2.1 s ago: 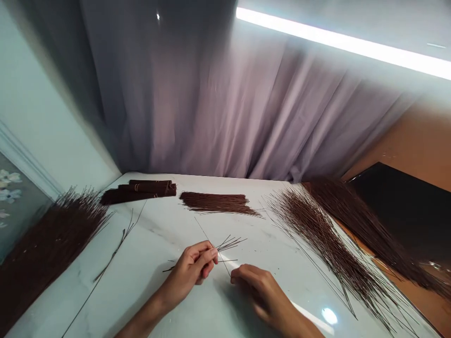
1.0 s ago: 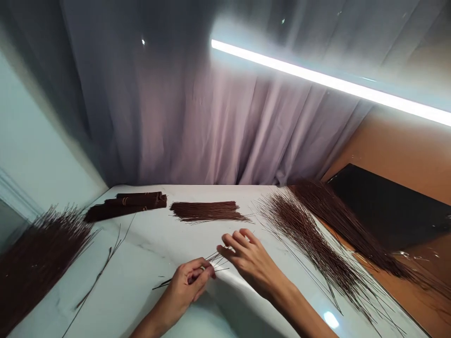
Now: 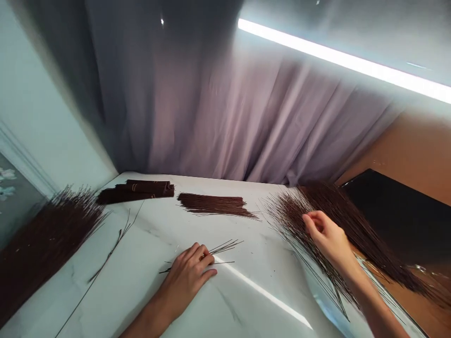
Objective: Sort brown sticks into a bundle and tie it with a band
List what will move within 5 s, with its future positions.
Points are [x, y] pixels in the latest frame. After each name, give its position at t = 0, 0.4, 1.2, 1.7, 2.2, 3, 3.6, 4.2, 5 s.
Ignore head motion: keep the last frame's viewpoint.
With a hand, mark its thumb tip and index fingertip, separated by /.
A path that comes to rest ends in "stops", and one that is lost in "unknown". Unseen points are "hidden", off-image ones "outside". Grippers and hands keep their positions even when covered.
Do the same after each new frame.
thin brown stick with strand: hidden hidden hidden [214, 273] [209, 276] [208, 240] [210, 244] [228, 280] [226, 293]
left hand: [213, 266]/[214, 271] [212, 265]/[211, 271] [206, 267]/[204, 272] [208, 270]/[207, 274] [212, 280]/[211, 281] [209, 239]/[209, 254] [211, 242]/[215, 254] [230, 271]/[226, 293] [226, 283]/[222, 302]
right hand: [301, 217]/[303, 223] [255, 221]/[255, 216] [242, 208]/[235, 209] [237, 249]/[232, 251] [241, 269]/[232, 274] [231, 266]/[224, 256] [233, 264]/[226, 253] [237, 257]/[231, 262] [230, 264]/[229, 276]

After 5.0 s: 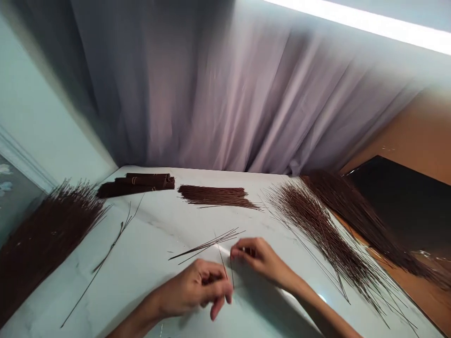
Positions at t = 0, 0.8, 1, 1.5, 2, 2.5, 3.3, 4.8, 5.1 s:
thin brown stick with strand: [229, 282] [225, 249] [221, 248] [220, 251] [225, 252] [262, 233] hidden hidden hidden
left hand: [230, 272]/[225, 290] [222, 243]/[222, 252] [221, 244]/[217, 255] [225, 251]/[222, 260] [225, 246]/[220, 255] [224, 249]/[223, 255] unknown
right hand: [233, 253]/[232, 265] [250, 233]/[249, 239] [254, 226]/[254, 232] [245, 244]/[231, 236] [257, 232]/[244, 227] [259, 225]/[250, 237] [239, 202]/[237, 201] [233, 241]/[233, 251] [239, 256]/[230, 260]

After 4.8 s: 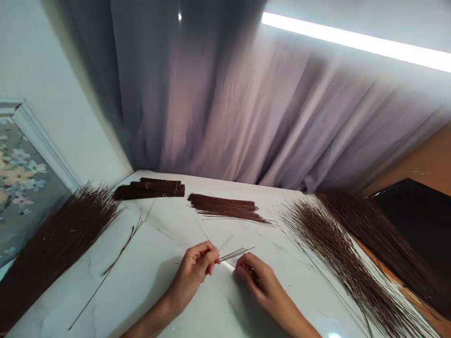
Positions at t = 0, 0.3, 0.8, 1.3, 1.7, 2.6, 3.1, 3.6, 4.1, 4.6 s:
thin brown stick with strand: [217, 255] [221, 254] [225, 259] [221, 257] [230, 262] [229, 266] [246, 265] [328, 231] hidden hidden
left hand: [220, 255]/[219, 271] [223, 253]/[221, 270] [225, 265]/[221, 279] [221, 252]/[220, 269] [231, 262]/[228, 276] [231, 264]/[228, 277] [242, 273]/[239, 290] [215, 259]/[217, 269] [208, 254]/[212, 265] [209, 246]/[212, 255]
right hand: [242, 259]/[241, 270] [250, 278]/[240, 281] [243, 280]/[239, 290] [253, 266]/[249, 276] [273, 241]/[270, 246] [272, 253]/[258, 245] [246, 261]/[237, 268] [331, 228]/[335, 231] [249, 218]/[247, 216] [257, 216]/[252, 217]

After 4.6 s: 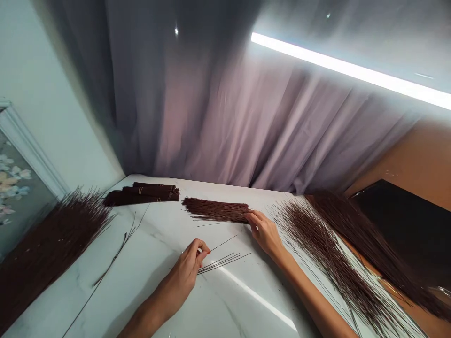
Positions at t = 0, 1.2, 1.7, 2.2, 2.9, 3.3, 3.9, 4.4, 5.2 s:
thin brown stick with strand: [211, 250] [212, 248] [210, 244] [232, 277] [218, 260] [217, 251] [226, 265] [218, 265] [230, 262]
left hand: [204, 249]/[208, 258] [213, 248]/[213, 261] [212, 241]/[212, 255] [232, 274]/[226, 296] [222, 258]/[217, 277] [221, 252]/[217, 271] [228, 263]/[223, 272] [228, 274]/[224, 284] [230, 266]/[224, 281]
right hand: [251, 218]/[246, 220] [251, 247]/[249, 250] [242, 270]/[236, 273] [245, 255]/[239, 261] [244, 279]/[240, 288] [248, 281]/[242, 286] [262, 241]/[260, 246] [245, 261]/[229, 252] [250, 253]/[240, 265]

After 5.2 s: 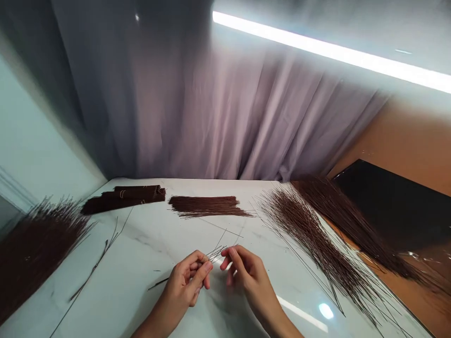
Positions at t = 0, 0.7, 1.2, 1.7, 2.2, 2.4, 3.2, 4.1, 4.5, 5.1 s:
thin brown stick with strand: [214, 257] [298, 216] hidden hidden hidden hidden hidden hidden hidden hidden
thin brown stick with strand: hidden hidden hidden [197, 250] [200, 244] [201, 246] [205, 260] [200, 255] [212, 263] [211, 265]
thin brown strand: [223, 228] [223, 228] [219, 231] [244, 222] [187, 239] [188, 240] hidden hidden hidden hidden
left hand: [213, 262]/[209, 276] [196, 260]/[198, 269] [192, 262]/[195, 271] [189, 256]/[192, 264] [200, 241]/[200, 253] [202, 243]/[202, 254] [203, 252]/[202, 268] [201, 251]/[200, 268] [211, 259]/[207, 272] [211, 261]/[209, 273]
right hand: [232, 246]/[224, 259] [304, 212]/[312, 217] [227, 231]/[229, 236] [256, 239]/[260, 248] [235, 268]/[231, 273] [231, 268]/[223, 271] [229, 290]/[221, 297] [225, 281]/[219, 288] [241, 253]/[242, 262] [251, 242]/[250, 251]

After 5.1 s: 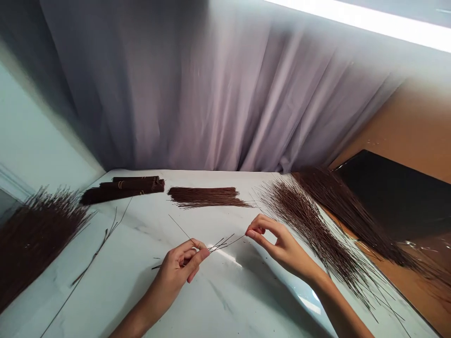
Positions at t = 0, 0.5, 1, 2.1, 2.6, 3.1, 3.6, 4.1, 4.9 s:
small bunch of brown sticks: [196, 254] [196, 254] [196, 254] [196, 254] [194, 255] [178, 267] stops
thin brown stick with strand: [209, 252] [200, 247] [209, 247] [269, 216] hidden hidden hidden hidden hidden
thin brown stick with strand: hidden hidden hidden hidden hidden hidden [191, 234] [195, 232] [206, 262]
left hand: [209, 248]/[207, 260] [216, 254]/[210, 266] [209, 247]/[204, 263] [205, 255]/[205, 252] [191, 247]/[194, 257] unknown
right hand: [249, 230]/[249, 238] [224, 244]/[206, 240] [243, 228]/[240, 211] [271, 211]/[266, 224] [250, 212]/[249, 206] [223, 202]/[222, 206] [228, 207]/[224, 208] [220, 247]/[215, 251] [223, 252]/[221, 265]

